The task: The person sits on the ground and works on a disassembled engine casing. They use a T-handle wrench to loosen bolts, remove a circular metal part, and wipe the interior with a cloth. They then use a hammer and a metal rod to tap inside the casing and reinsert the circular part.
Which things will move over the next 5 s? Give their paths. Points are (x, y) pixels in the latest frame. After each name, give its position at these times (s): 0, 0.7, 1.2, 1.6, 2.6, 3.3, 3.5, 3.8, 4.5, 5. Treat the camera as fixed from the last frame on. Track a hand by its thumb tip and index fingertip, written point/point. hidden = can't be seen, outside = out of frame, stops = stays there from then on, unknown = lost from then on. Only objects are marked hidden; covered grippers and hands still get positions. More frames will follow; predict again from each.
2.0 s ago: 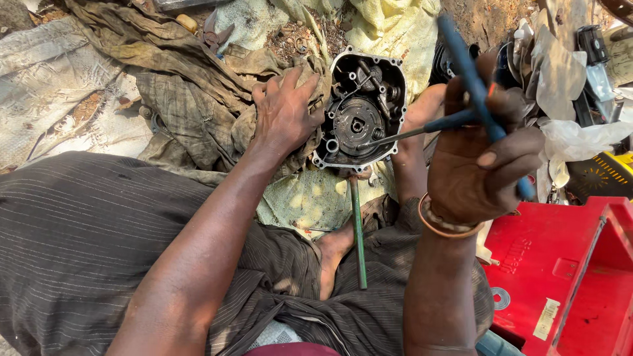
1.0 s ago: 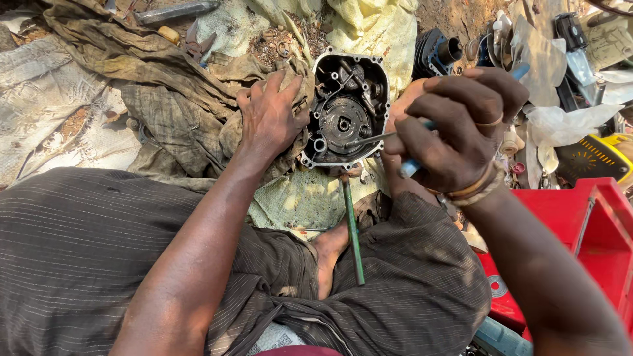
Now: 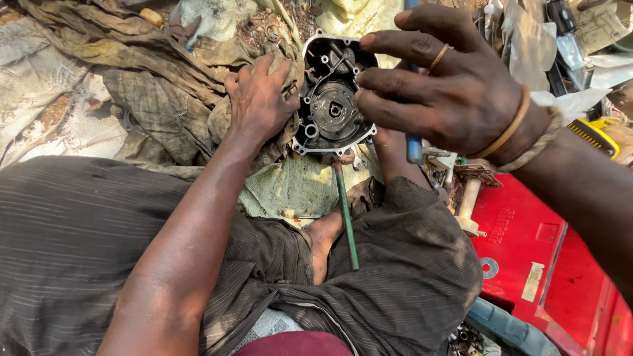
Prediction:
blue T-handle wrench: (411, 99) (411, 113) (416, 100) (428, 108) (444, 124) (427, 123) (428, 133) (480, 148) (447, 195) (449, 182)
metal engine casing: (334, 95) (334, 95) (334, 95) (334, 95) (334, 95) (334, 95) (334, 95) (334, 95) (343, 118) (352, 118)
dirty brown cloth: (178, 97) (178, 97) (178, 97) (178, 97) (178, 97) (178, 97) (178, 97) (211, 107) (249, 176) (249, 176)
left hand: (299, 108)/(290, 69) (298, 107)/(290, 69) (300, 108)/(289, 70) (296, 106)/(286, 66) (361, 127)/(365, 97) (355, 146)/(371, 125) (328, 106)/(345, 75) (282, 121)/(281, 64) (288, 126)/(263, 135) (321, 141)/(300, 143)
right hand: (392, 99)/(402, 93) (405, 137)/(397, 118) (444, 123)/(420, 101) (424, 109)/(406, 85) (399, 107)/(419, 74) (392, 137)/(409, 111) (390, 138)/(407, 117) (437, 137)/(438, 120) (488, 164)/(479, 158) (460, 130)/(452, 126)

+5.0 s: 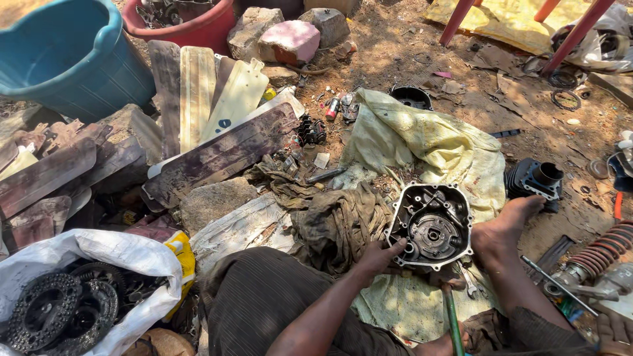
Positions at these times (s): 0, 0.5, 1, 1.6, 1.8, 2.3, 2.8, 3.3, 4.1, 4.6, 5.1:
metal engine casing: (431, 225) (423, 229) (418, 212) (286, 232) (142, 243) (139, 239) (323, 198) (400, 203) (414, 217) stops
circular metal plate: (433, 235) (433, 235) (421, 226) (305, 245) (240, 261) (69, 302) stops
left hand: (404, 241)/(395, 249) (396, 244)/(391, 245) (391, 236)/(394, 241) (248, 284)/(267, 284) (174, 296)/(193, 285) (193, 275)/(214, 261) (279, 249)/(297, 232) (357, 224)/(367, 227) (399, 267)/(372, 221) (407, 269)/(377, 215) (407, 268)/(376, 218)
right hand: (564, 234)/(554, 231) (560, 233)/(555, 231) (569, 260)/(567, 257) (337, 253)/(335, 225) (143, 271)/(156, 250) (139, 226)/(152, 215) (384, 219)/(385, 199) (442, 242)/(440, 229) (451, 262)/(446, 252) (446, 260)/(441, 259) (448, 269)/(452, 259)

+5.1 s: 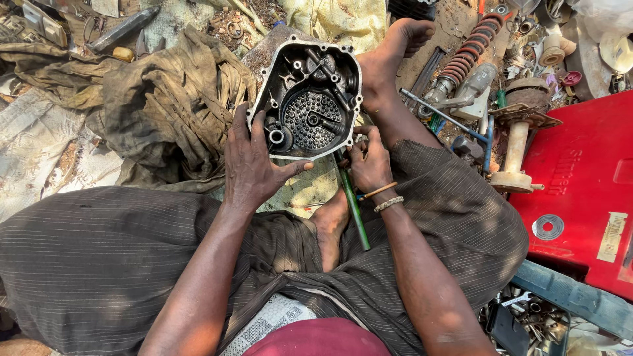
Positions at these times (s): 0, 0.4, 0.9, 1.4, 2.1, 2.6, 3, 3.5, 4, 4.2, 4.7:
metal engine casing: (308, 101) (308, 103) (308, 106) (315, 112) (321, 108) (307, 95) (353, 89) (337, 101) stops
dirty brown cloth: (170, 109) (170, 109) (170, 109) (170, 109) (170, 109) (170, 109) (170, 109) (153, 129) (214, 127) stops
short metal shaft: (360, 142) (359, 145) (334, 173) (341, 171) (342, 179) (341, 194) (140, 199) hidden hidden hidden hidden
left hand: (311, 170)/(258, 114) (313, 171)/(261, 112) (328, 164)/(275, 101) (328, 169)/(275, 101) (327, 168)/(278, 98) (316, 157)/(266, 99) (327, 156)/(289, 102) (253, 119)/(224, 104) (249, 128)/(247, 125) (285, 164)/(276, 158) (325, 168)/(312, 172)
right hand: (354, 148)/(357, 133) (351, 147)/(355, 135) (335, 163)/(328, 163) (337, 176)/(339, 172) (347, 180)/(342, 181) (357, 215)/(347, 214) (164, 242)/(158, 213) (342, 179)/(336, 166) (331, 184)/(330, 180) (328, 180)/(326, 179) (334, 172)/(330, 172)

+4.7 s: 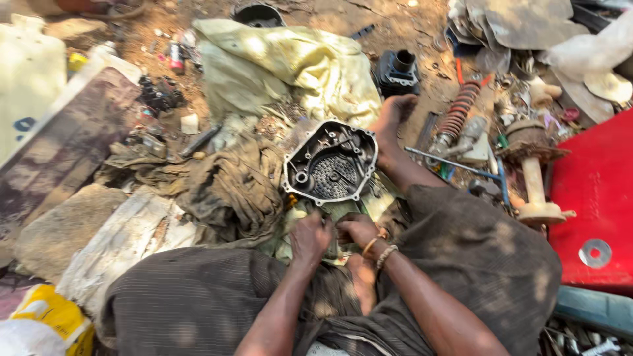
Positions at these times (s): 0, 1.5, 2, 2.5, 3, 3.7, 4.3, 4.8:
dirty brown cloth: (232, 190) (232, 190) (232, 190) (232, 190) (232, 190) (277, 201) (201, 180) (186, 204)
left hand: (329, 218)/(318, 223) outside outside outside (200, 299)/(182, 268) (249, 210)/(233, 197) (215, 196)/(154, 170) (169, 191)/(167, 188)
right hand: (338, 222)/(335, 223) (368, 198)/(359, 179) (372, 205)/(360, 203) (376, 211)/(366, 207) (397, 203)/(386, 193) (352, 205)/(346, 182) (230, 149)/(227, 146) (192, 211)/(178, 186)

